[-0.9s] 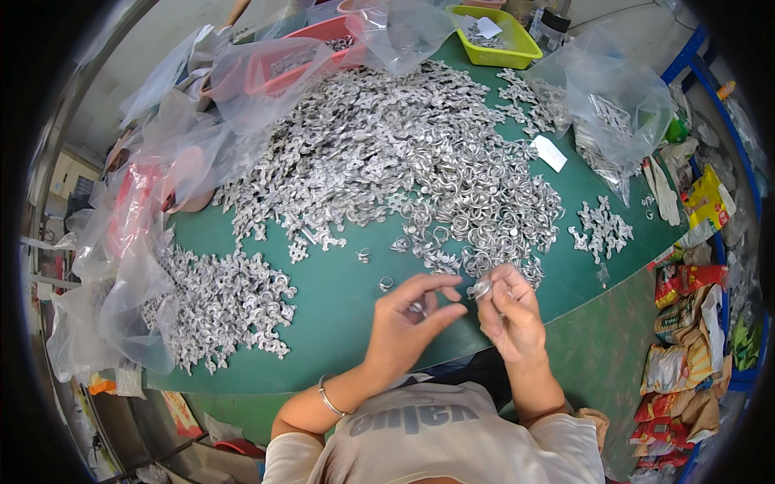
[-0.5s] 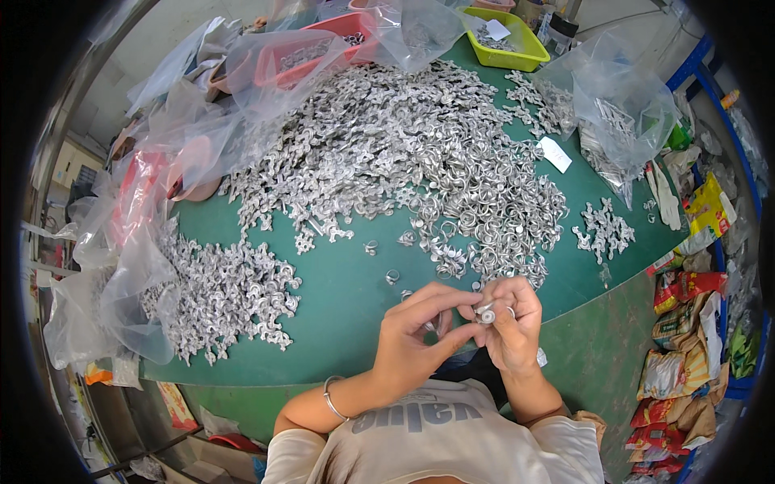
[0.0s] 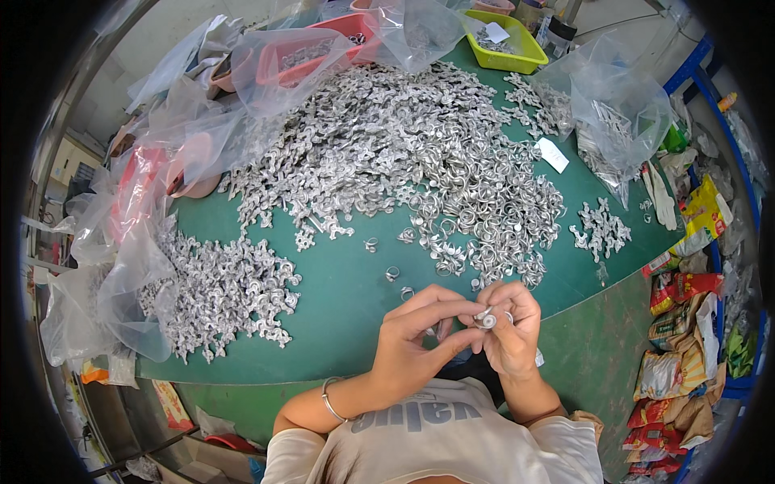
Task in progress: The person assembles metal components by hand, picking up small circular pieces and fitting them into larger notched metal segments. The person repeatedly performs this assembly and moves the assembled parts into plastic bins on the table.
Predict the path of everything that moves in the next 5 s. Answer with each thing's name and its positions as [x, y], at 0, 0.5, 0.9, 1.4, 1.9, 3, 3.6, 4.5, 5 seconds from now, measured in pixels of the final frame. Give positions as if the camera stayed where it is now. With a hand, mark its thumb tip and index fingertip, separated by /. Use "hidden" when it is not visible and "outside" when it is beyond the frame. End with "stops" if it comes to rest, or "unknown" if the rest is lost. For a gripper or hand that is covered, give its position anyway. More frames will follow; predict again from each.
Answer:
small bunch of silver rings: [431, 330] [428, 305] [434, 305] hidden hidden hidden hidden [396, 273] [396, 273]
left hand: [474, 335]/[480, 310] [447, 320]/[448, 260] [450, 314]/[451, 266] [404, 279]/[405, 265] [417, 294]/[416, 268] [433, 302]/[433, 274] [441, 305]/[441, 277] [490, 259]/[487, 223] [444, 213]/[457, 206]
right hand: [499, 306]/[491, 299] [513, 282]/[499, 279] [517, 280]/[501, 295] [490, 293]/[497, 274] [482, 289]/[483, 275] [537, 217]/[537, 210] [534, 222]/[534, 219] [503, 240]/[505, 238] [541, 197]/[548, 201]

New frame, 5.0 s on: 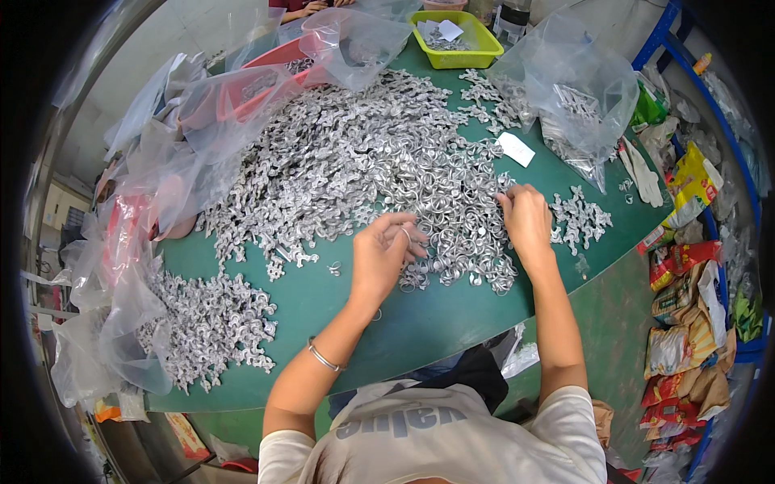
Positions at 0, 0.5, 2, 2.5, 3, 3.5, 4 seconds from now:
handful of silver rings: hidden [494, 297] [446, 335] [431, 338] [416, 341] [417, 332] [416, 341]
linked silver rings with discs: hidden hidden [473, 281] [473, 281] [475, 279] [456, 320] [456, 332]
left hand: [400, 230]/[412, 222] [425, 268]/[439, 292] [434, 329]/[440, 299] [403, 299]/[438, 298] [426, 309]/[436, 299] [451, 336]/[449, 312] [450, 344]/[452, 322]
right hand: [506, 197]/[514, 200] [484, 265]/[474, 274] [450, 295]/[436, 303] [403, 341]/[399, 315] [488, 288]/[484, 280] [464, 315]/[458, 311] [461, 329]/[466, 323]

